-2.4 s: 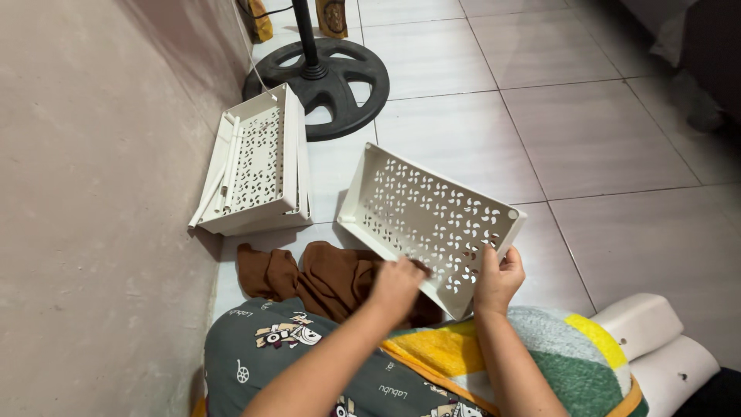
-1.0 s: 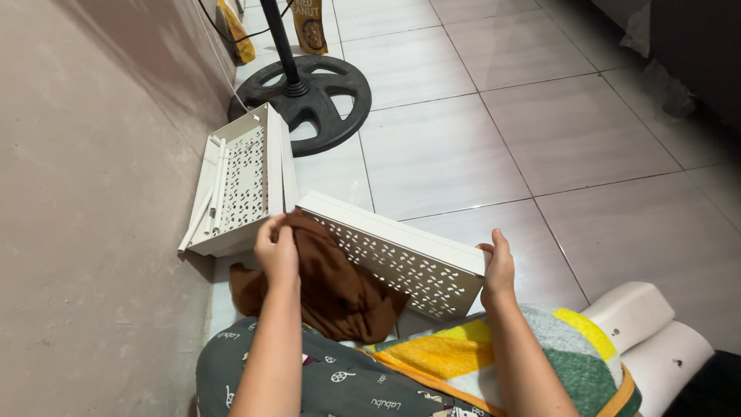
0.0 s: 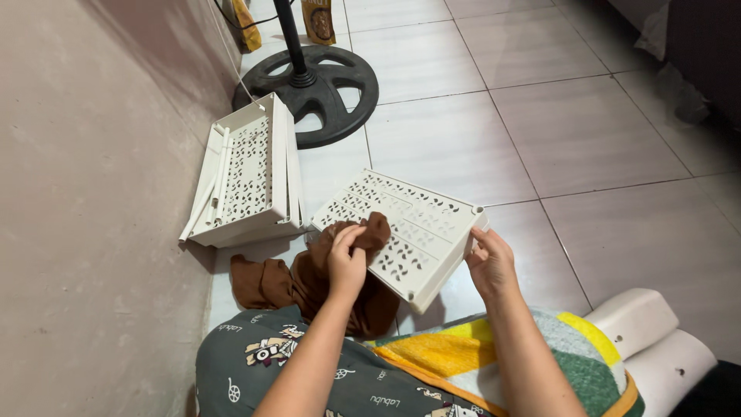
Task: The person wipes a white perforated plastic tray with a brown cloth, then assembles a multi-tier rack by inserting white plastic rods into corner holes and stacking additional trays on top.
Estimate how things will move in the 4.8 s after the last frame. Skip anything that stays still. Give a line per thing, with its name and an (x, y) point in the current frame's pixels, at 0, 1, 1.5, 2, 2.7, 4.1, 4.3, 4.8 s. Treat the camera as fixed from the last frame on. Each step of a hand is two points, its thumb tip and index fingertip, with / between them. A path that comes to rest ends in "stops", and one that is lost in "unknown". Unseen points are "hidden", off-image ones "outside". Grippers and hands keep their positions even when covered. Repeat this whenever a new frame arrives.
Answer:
white perforated plastic tray: (399, 232) (400, 236) (395, 237) (391, 239) (395, 237) (399, 246) stops
brown cloth: (324, 281) (355, 272) (352, 275) (347, 275) (350, 276) (340, 293) (326, 289) (330, 291)
left hand: (359, 247)/(364, 228) (469, 260)/(470, 240) (463, 250)/(456, 233) (443, 226)/(442, 216) (461, 254)/(459, 233) (431, 326)/(449, 298) (394, 308)/(405, 277) (407, 313)/(423, 283)
right hand: (481, 226)/(470, 222) (491, 226)/(476, 220) (483, 224)/(473, 219) (483, 226)/(477, 220) (483, 225)/(475, 223) (489, 228)/(487, 223) stops

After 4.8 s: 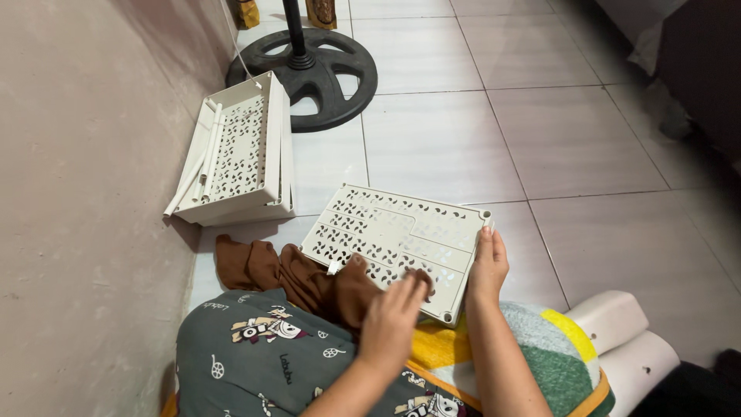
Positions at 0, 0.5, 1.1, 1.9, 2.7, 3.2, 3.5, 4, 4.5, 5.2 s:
brown cloth: (324, 284) (329, 284) (310, 278) (307, 276) (309, 271) (310, 270) (295, 279) stops
left hand: (401, 310)/(419, 281) (433, 292)/(444, 275) (403, 260)/(409, 245) (394, 229)/(399, 220) (377, 203)/(382, 196) (397, 205)/(405, 197) (334, 214)/(338, 199) (330, 216)/(329, 198) (346, 232)/(330, 221) (341, 250)/(347, 224)
right hand: (486, 231)/(483, 227) (488, 231)/(487, 227) (488, 231)/(480, 228) (468, 235)/(472, 233) (465, 233)/(475, 227) (466, 230)/(479, 225) (468, 228)/(485, 223) (468, 228)/(484, 221) (473, 230)/(497, 224) (474, 236)/(499, 231)

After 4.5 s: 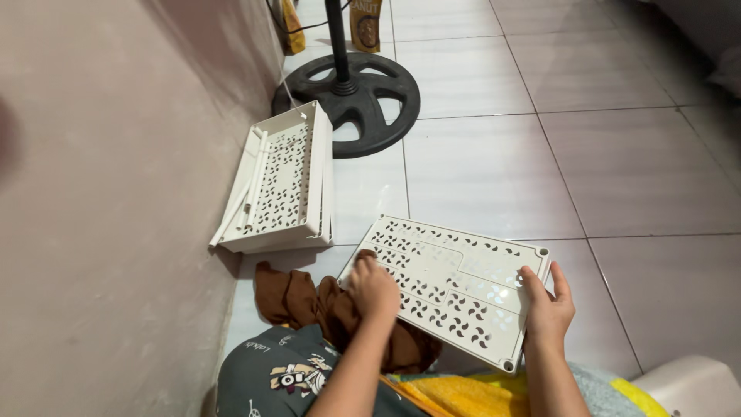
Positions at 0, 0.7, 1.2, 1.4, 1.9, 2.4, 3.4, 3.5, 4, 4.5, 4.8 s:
left hand: (383, 265)/(367, 252) (378, 284)/(385, 255) (371, 279)/(368, 254) (381, 285)/(380, 259) (376, 289)/(376, 265) (377, 289)/(379, 263) (361, 282)/(353, 262) (365, 285)/(356, 267) (362, 280)/(352, 265) (362, 284)/(358, 278) (382, 290)/(381, 289)

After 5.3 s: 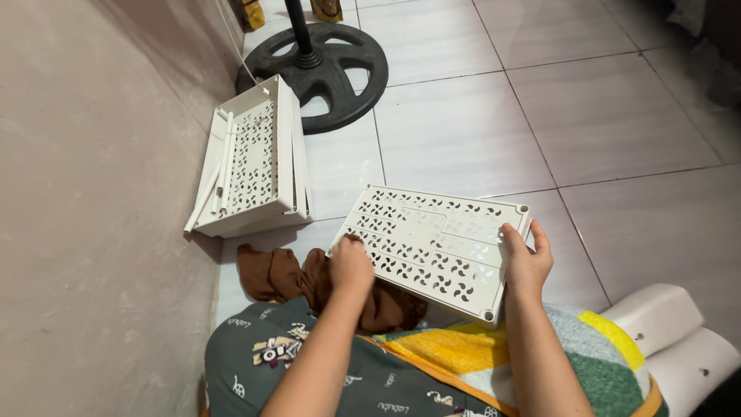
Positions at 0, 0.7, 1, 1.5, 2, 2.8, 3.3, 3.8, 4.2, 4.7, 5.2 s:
white perforated plastic tray: (432, 247) (433, 252) (432, 253) (444, 250) (465, 239) (435, 150) (445, 166) (538, 168) (573, 178) (541, 150) (541, 150)
brown cloth: (320, 281) (326, 285) (330, 287) (341, 289) (328, 280) (229, 301) (241, 300) stops
white perforated plastic tray: (248, 156) (248, 156) (248, 156) (248, 156) (248, 156) (248, 156) (259, 157) (256, 160) (289, 144) (430, 172) (534, 160)
white perforated plastic tray: hidden hidden hidden hidden hidden hidden hidden (235, 120) (235, 120) (235, 120) (256, 146)
left hand: (359, 252)/(359, 249) (392, 255)/(395, 246) (417, 272)/(422, 255) (447, 293)/(453, 277) (373, 257)/(372, 254) (255, 313)/(248, 292) (261, 224)/(247, 220) (313, 213)/(303, 209) (349, 219)/(340, 211) (437, 268)/(436, 257) (313, 204)/(285, 188)
right hand: (506, 228)/(532, 222) (506, 229)/(533, 223) (506, 230)/(533, 223) (506, 228)/(534, 223) (530, 221)/(543, 211) (423, 282)/(420, 272) (456, 264)/(443, 254) (540, 244)/(548, 250) (559, 247)/(559, 247) (454, 224)/(459, 221) (554, 203)/(550, 203)

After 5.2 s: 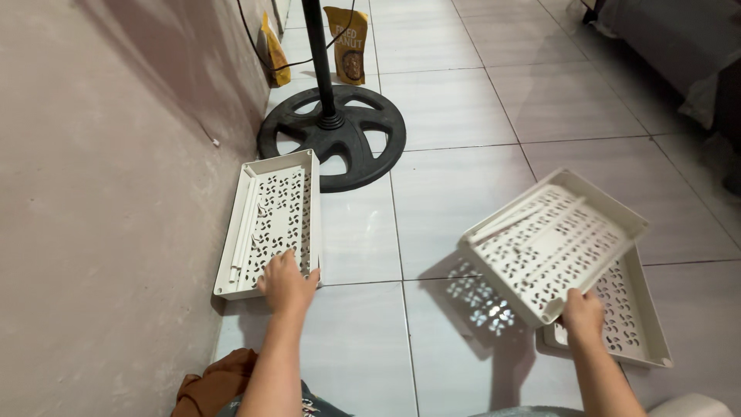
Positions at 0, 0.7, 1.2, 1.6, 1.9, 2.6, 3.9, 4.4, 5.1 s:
white perforated plastic tray: (553, 243) (606, 272) (610, 266) (610, 266) (610, 266) (610, 266) (564, 266) (542, 268) (542, 268)
white perforated plastic tray: (272, 224) (304, 218) (460, 232) (493, 249) (481, 236) (463, 233) (665, 283) (656, 280) (639, 273)
white perforated plastic tray: hidden (284, 220) (284, 220) (284, 220) (284, 220) (284, 220) (284, 220) (284, 220) (357, 273)
left hand: (320, 271)/(291, 250) (336, 275)/(339, 276) (434, 323)/(437, 323) (450, 349)/(453, 347) (448, 340)/(452, 336) (442, 328)/(444, 326) (564, 342)/(572, 334) (352, 267)/(337, 235) (423, 311)/(428, 309)
right hand: (574, 292)/(569, 288) (605, 322)/(625, 324) (504, 276)/(514, 261) (495, 253)/(504, 241) (476, 240)/(485, 223) (459, 262)/(464, 244) (709, 344)/(708, 348) unknown

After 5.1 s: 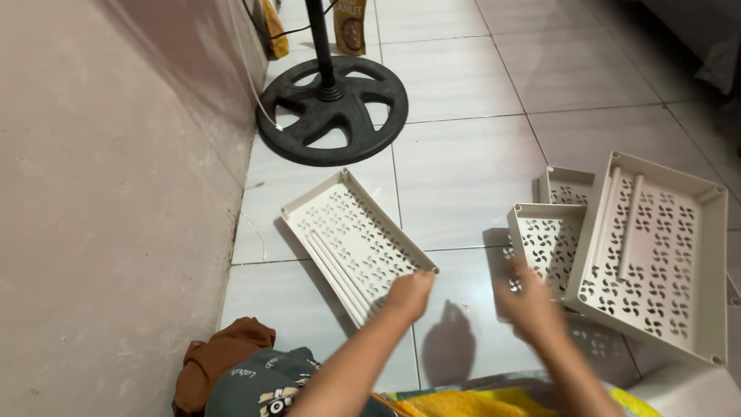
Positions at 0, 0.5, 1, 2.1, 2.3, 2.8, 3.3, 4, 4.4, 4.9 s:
white perforated plastic tray: (357, 246) (387, 263) (408, 266) (402, 257) (402, 257) (402, 257) (403, 256) (404, 249) stops
pair of white plastic rods: (339, 276) (399, 297) (412, 285) (349, 227) (340, 235) (298, 248) (313, 251) (324, 240) (327, 238) (328, 235)
white plastic rod: (333, 281) (333, 281) (333, 281) (558, 263) (548, 270) (524, 268) (519, 271) (515, 262) stops
left hand: (422, 284)/(427, 281) (386, 290)/(390, 283) (388, 293)/(388, 287) (359, 245)/(359, 249) (349, 241)/(352, 244) (316, 260)/(317, 260) (329, 262)/(316, 268) (329, 258)/(320, 258) stops
right hand: (500, 293)/(512, 275) (452, 316)/(460, 318) (495, 295)/(493, 297) (580, 236)/(569, 248) (575, 237)/(568, 259) (530, 238)/(530, 268) (526, 234)/(524, 263) (544, 228)/(528, 237) (554, 232)/(538, 254) (541, 232)/(540, 256)

